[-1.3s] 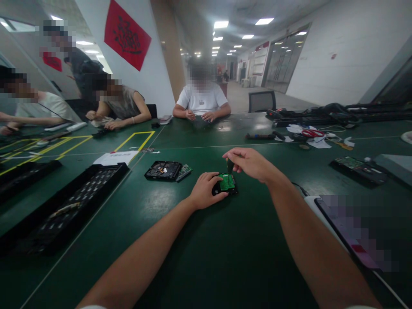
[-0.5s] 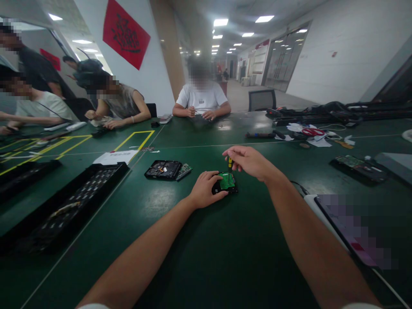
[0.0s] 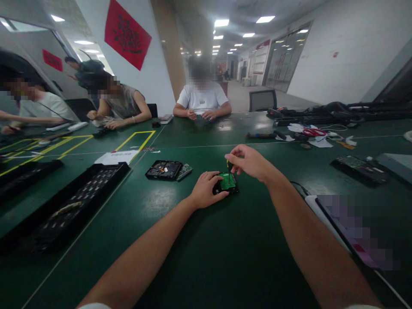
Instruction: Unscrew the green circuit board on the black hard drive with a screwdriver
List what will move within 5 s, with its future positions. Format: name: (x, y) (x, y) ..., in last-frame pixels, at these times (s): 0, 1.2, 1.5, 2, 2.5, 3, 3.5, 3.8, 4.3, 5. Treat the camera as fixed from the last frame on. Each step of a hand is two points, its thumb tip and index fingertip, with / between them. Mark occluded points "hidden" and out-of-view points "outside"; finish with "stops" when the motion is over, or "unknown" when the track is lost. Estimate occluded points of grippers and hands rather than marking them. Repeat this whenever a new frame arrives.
right hand: (225, 156)/(229, 157) (228, 160)/(228, 159) (231, 160)/(226, 157) (228, 160)/(225, 157) (226, 162)/(230, 160) (228, 164)/(230, 162) (230, 164)/(231, 163) (235, 168)/(228, 164) (233, 166)/(231, 163) (223, 162)/(226, 164)

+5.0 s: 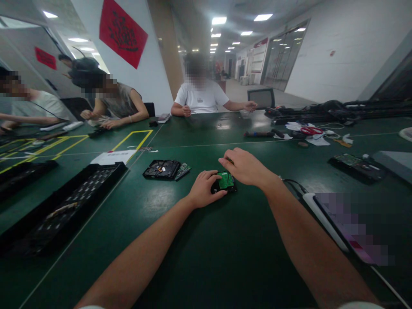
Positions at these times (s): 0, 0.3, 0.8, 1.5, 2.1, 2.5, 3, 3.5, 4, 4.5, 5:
right hand: (221, 161)/(225, 163) (225, 162)/(223, 158) (228, 161)/(221, 156) (223, 158)/(219, 157) (227, 159)/(224, 156) (229, 156)/(221, 155) (227, 158)/(224, 157) (230, 159)/(223, 155) (228, 160)/(225, 156) (228, 156)/(223, 154) (229, 157)/(225, 155)

